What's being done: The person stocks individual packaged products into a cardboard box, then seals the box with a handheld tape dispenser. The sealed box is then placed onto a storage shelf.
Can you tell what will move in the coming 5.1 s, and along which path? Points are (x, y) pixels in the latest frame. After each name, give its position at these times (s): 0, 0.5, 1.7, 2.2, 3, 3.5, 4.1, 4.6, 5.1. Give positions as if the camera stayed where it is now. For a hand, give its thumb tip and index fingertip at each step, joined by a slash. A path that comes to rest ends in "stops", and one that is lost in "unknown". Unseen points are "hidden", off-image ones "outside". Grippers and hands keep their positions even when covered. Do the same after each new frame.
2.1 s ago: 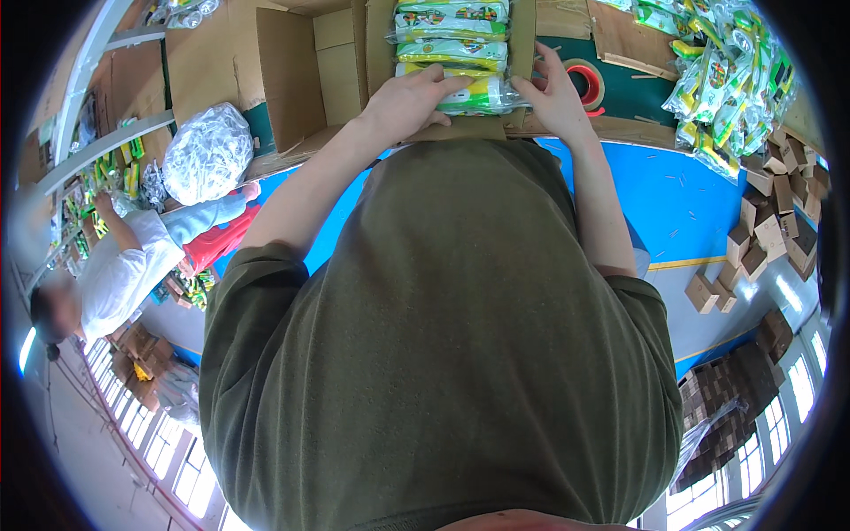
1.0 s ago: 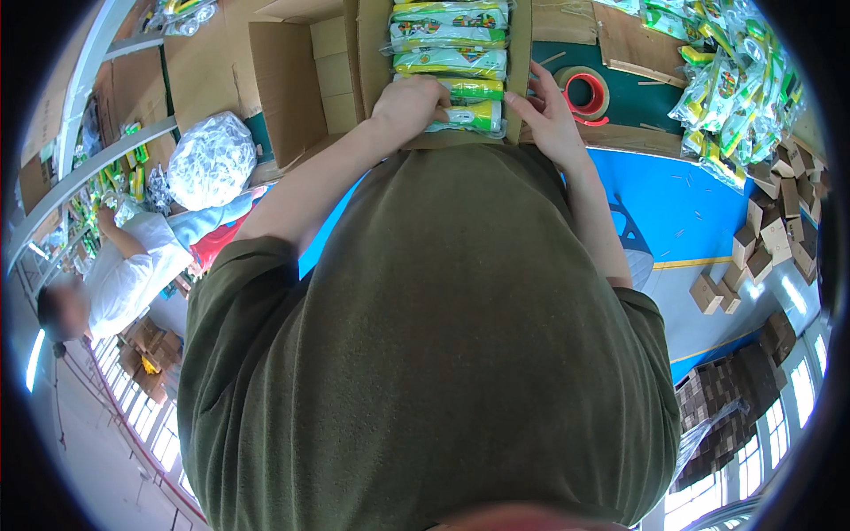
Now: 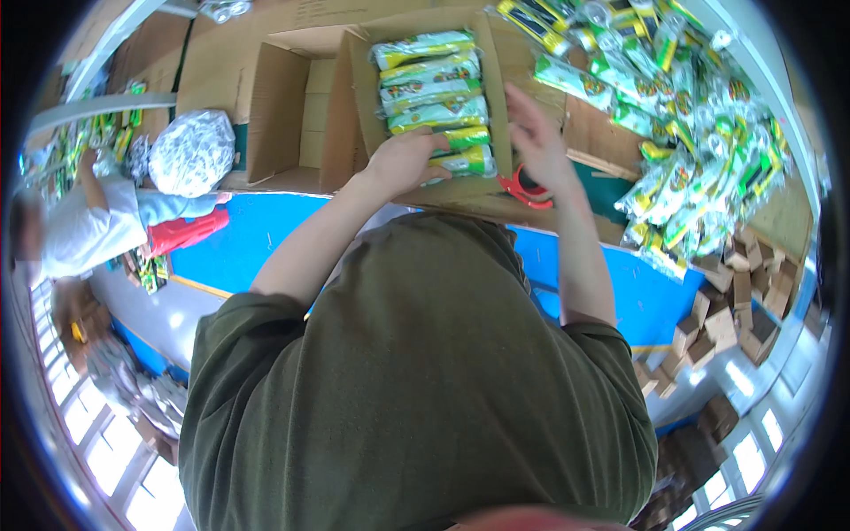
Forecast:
open brown cardboard box: (300, 117) (307, 116) (285, 107) (282, 106) (290, 104) (288, 92) (275, 95) stops
green-yellow wrapped product: hidden (594, 101) (271, 68) (300, 60) (310, 53) (271, 54) (246, 63) stops
green-yellow wrapped product: hidden hidden hidden hidden hidden hidden outside (229, 2) (224, 105)
left hand: (440, 167)/(435, 147) (249, 134)/(238, 126) (258, 126)/(265, 97) (257, 126)/(264, 93) (260, 131)/(267, 101) (259, 122)/(262, 99) (252, 132)/(244, 107) (251, 124)/(250, 96) (256, 119)/(257, 96)
right hand: (513, 126)/(521, 83) (593, 90)/(601, 78) (304, 72)/(308, 60) (333, 67)/(329, 57) (334, 60)/(334, 51) (297, 62)/(297, 58) outside (269, 20)/(291, 11) (239, 93)/(266, 90)

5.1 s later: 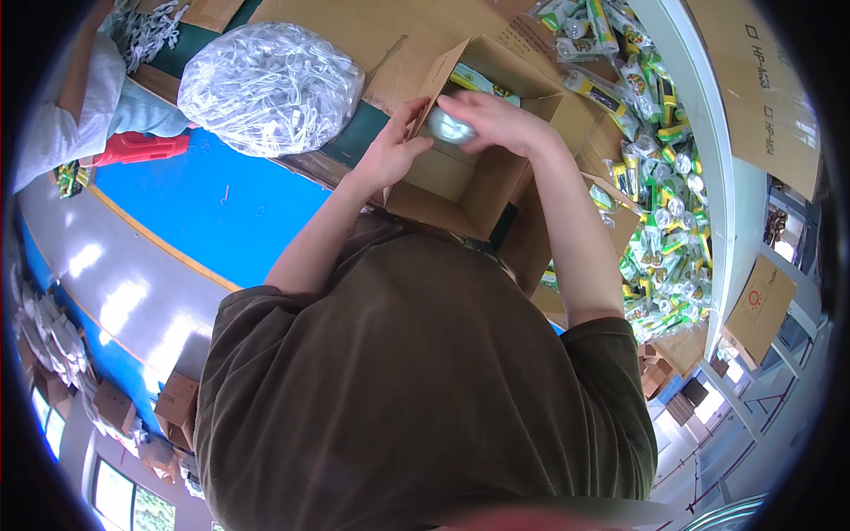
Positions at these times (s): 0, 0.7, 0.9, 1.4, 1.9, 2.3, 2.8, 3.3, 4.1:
green-yellow wrapped product: (452, 123) (485, 122) (496, 121) (474, 115) stops
green-yellow wrapped product: (598, 96) (598, 96) (598, 96) (598, 96) (611, 129) (526, 115) (448, 148) (449, 169) (456, 127)
left hand: (429, 141)/(426, 102) (424, 149)/(430, 112) (428, 152)/(440, 116) (435, 142)/(428, 109) (425, 145)/(424, 115) (432, 139)/(427, 110) (432, 139)/(429, 108) (434, 140)/(428, 102) (430, 146)/(435, 104)
right hand: (443, 104)/(446, 110) (454, 105)/(459, 95) (461, 106)/(464, 94) (589, 104)/(600, 88) (605, 98)/(591, 92) (523, 132)/(530, 101) (461, 144)/(442, 116) (482, 172)/(469, 149) (471, 135)/(473, 127)

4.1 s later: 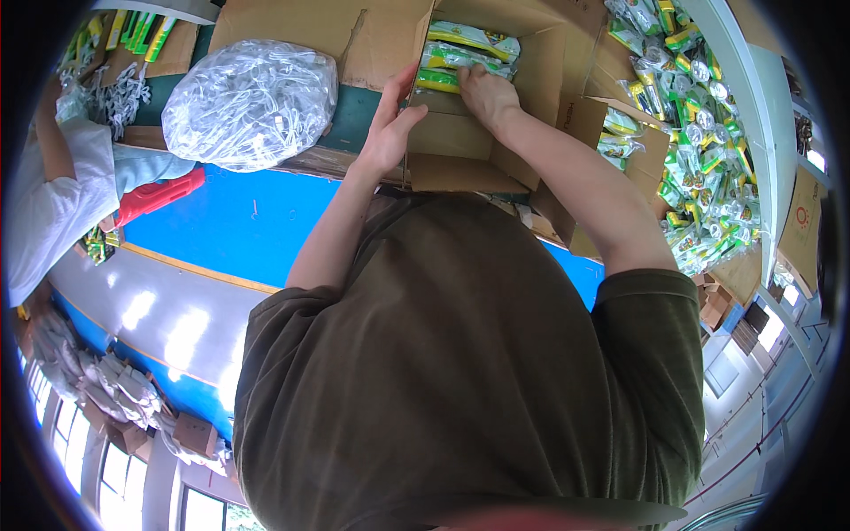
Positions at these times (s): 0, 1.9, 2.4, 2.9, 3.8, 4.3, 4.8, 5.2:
green-yellow wrapped product: hidden (534, 70) (434, 105) (442, 115) (440, 99) stops
green-yellow wrapped product: hidden hidden hidden hidden hidden outside outside (478, 130)
left hand: (423, 109)/(417, 65) (414, 117)/(404, 76) (410, 109)/(395, 77) (405, 110)/(401, 79) (392, 125)/(381, 87) (401, 127)/(387, 87) (406, 110)/(391, 75) (406, 108)/(392, 69)
right hand: (471, 86)/(471, 77) (533, 89)/(556, 39) (449, 114)/(454, 88) (432, 110)/(431, 102) outside outside outside (471, 97)/(490, 45)

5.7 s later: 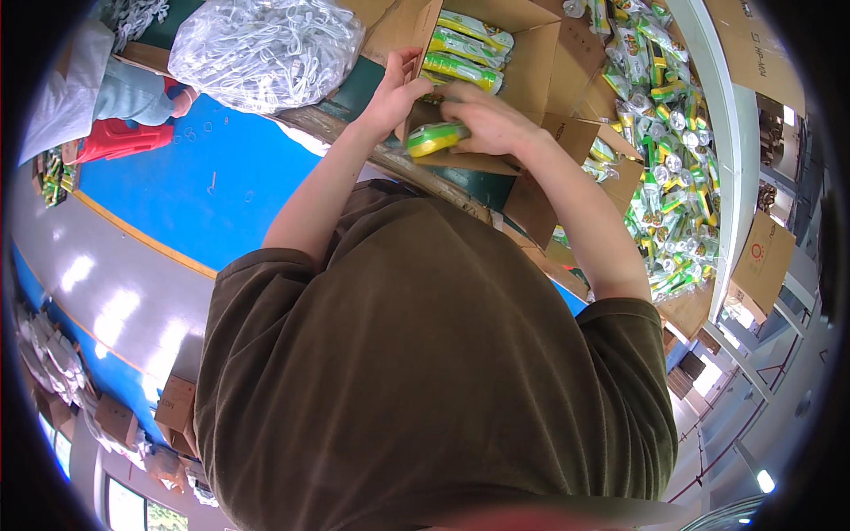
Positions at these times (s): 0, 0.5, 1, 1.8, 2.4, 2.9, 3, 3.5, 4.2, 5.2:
green-yellow wrapped product: (441, 137) (437, 111) (444, 111) (436, 108) (454, 114) stops
green-yellow wrapped product: hidden hidden hidden hidden hidden (592, 9) (547, 13) (579, 16) (483, 117) (439, 140)
left hand: (429, 83)/(418, 53) (423, 85)/(421, 57) (421, 91)/(421, 57) (443, 180)/(451, 178) (446, 174)/(460, 168) (456, 173)/(464, 159) (455, 172)/(462, 161) (403, 129)/(399, 104) (446, 116)/(407, 72) (418, 142)/(403, 96)
right hand: (454, 138)/(442, 114) (437, 111)/(441, 109) (435, 114)/(437, 108) (440, 115)/(438, 108) outside (530, 22)/(538, 10) (527, 39)/(530, 26) (573, 18)/(589, 11) (483, 126)/(481, 89) (471, 146)/(468, 141)

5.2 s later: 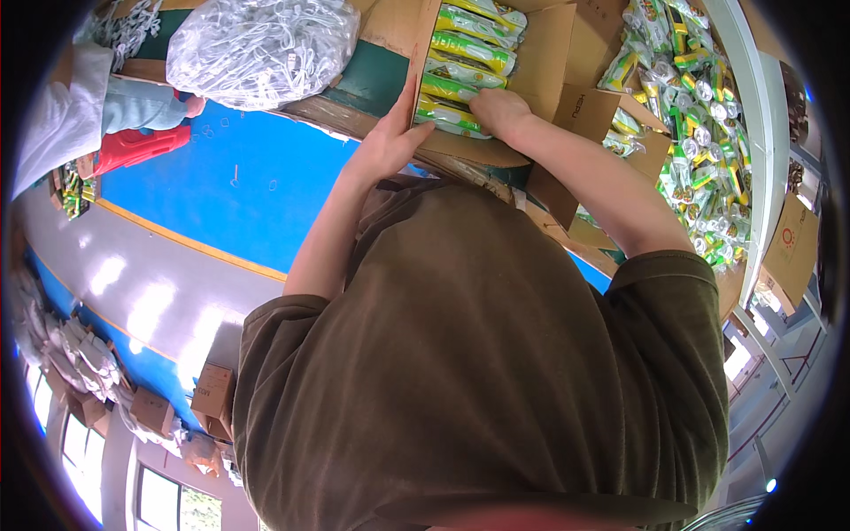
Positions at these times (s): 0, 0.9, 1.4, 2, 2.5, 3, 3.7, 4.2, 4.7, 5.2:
green-yellow wrapped product: (453, 119) (477, 121) stops
green-yellow wrapped product: hidden (634, 109) (623, 194) (538, 198) (484, 69) outside (474, 21) outside (503, 12) (503, 12)
green-yellow wrapped product: hidden hidden hidden (655, 179) (647, 233) (611, 219) (599, 186) (605, 181) (569, 40) (476, 35)
left hand: (427, 124)/(408, 77) (414, 116)/(395, 88) (631, 226)/(666, 224) (560, 215)/(542, 187) (515, 67)/(467, 40) (478, 10)/outside (486, 3)/(476, 14) outside (458, 41)/(436, 5) (414, 80)/(417, 34)
right hand: (487, 124)/(484, 119) (627, 130)/(648, 121) (661, 208)/(654, 175) (645, 187)/(658, 174) (653, 230)/(626, 207) (611, 218)/(601, 195) (599, 192)/(586, 171) (597, 187)/(589, 166) (555, 59)/(570, 37) (481, 52)/(488, 31)

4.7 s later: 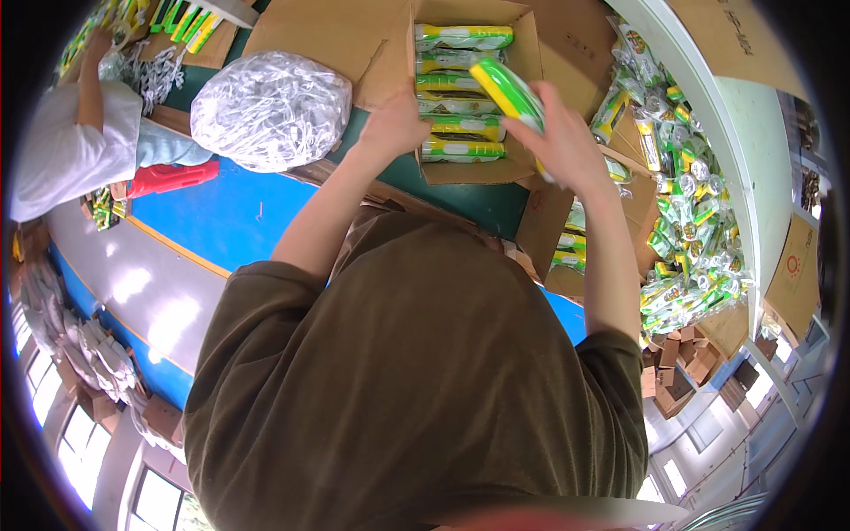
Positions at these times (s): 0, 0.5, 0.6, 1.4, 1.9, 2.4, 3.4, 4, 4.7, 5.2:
green-yellow wrapped product: (518, 104) (446, 102) (443, 102) (460, 99) stops
green-yellow wrapped product: (610, 113) (610, 113) (610, 113) (604, 123) (599, 90) (467, 175) (468, 126) (443, 119) stops
green-yellow wrapped product: hidden hidden hidden hidden hidden hidden hidden outside (505, 150) (438, 154)
left hand: (429, 110)/(409, 75) (395, 149)/(397, 103) (394, 149)/(396, 103) (401, 164)/(389, 126) (407, 165)/(394, 129) (406, 161)/(399, 128) (399, 167)/(397, 132) (405, 172)/(390, 136) (419, 173)/(396, 125) (410, 172)/(399, 126)
right hand: (512, 122)/(531, 93) (456, 114)/(462, 92) (464, 112)/(467, 89) (597, 94)/(613, 96) (596, 97)/(594, 89) (463, 159)/(489, 161) (453, 113)/(439, 128) outside (528, 173)/(525, 128) (469, 170)/(460, 148)

